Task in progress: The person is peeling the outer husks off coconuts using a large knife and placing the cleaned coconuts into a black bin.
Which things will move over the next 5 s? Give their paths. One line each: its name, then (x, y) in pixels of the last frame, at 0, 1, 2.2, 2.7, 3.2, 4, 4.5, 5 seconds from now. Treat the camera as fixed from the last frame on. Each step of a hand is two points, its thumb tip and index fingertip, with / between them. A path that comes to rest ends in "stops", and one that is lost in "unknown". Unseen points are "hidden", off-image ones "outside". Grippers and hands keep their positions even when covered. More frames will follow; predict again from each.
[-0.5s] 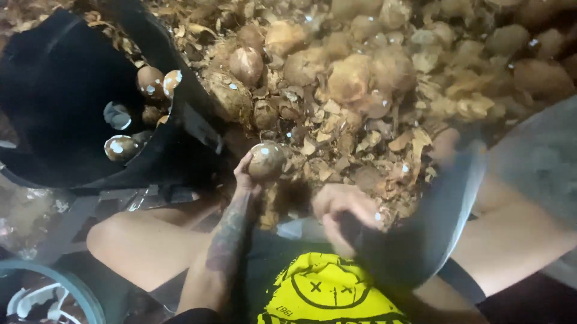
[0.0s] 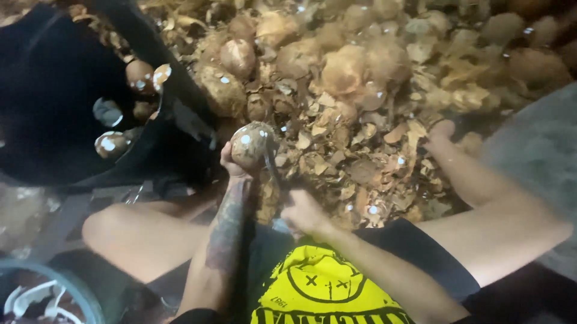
large curved knife: (274, 173) (276, 187) (271, 183) (276, 177) (326, 148) (323, 163) stops
peeled brown coconut with white spots: (252, 146) (255, 161) (261, 162) (259, 158) (266, 174) (138, 47) (132, 112) (145, 110)
left hand: (228, 144)/(248, 132) (237, 147)/(253, 145) (247, 144)/(259, 148) (240, 145)/(255, 147) (254, 156)/(266, 161) (39, 93)/(59, 83) (52, 139)/(34, 146) (60, 142)/(37, 146)
right hand: (282, 219)/(279, 212) (302, 209)/(299, 201) (292, 220)/(286, 198) (301, 204)/(301, 194) (327, 177)/(345, 152) (136, 82)/(120, 20) (144, 118)/(118, 109) (146, 107)/(137, 104)

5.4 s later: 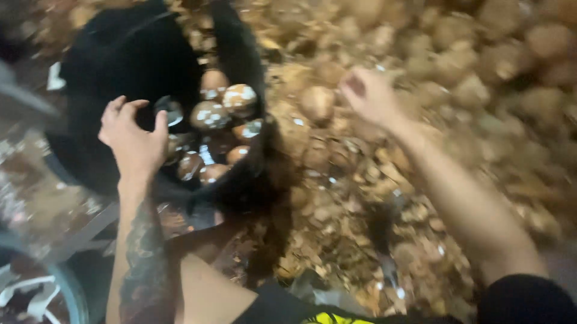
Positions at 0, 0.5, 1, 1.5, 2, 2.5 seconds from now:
large curved knife: (383, 238) (381, 223) (540, 194) outside outside outside
left hand: (163, 113)/(149, 104) (278, 149)/(277, 138) (391, 238)/(396, 229) (337, 226)/(337, 203) (391, 197)/(362, 190) (384, 191)/(361, 194)
right hand: (342, 90)/(344, 89) (377, 265)/(384, 242) (520, 252)/(514, 234) outside outside (555, 243)/(568, 245)

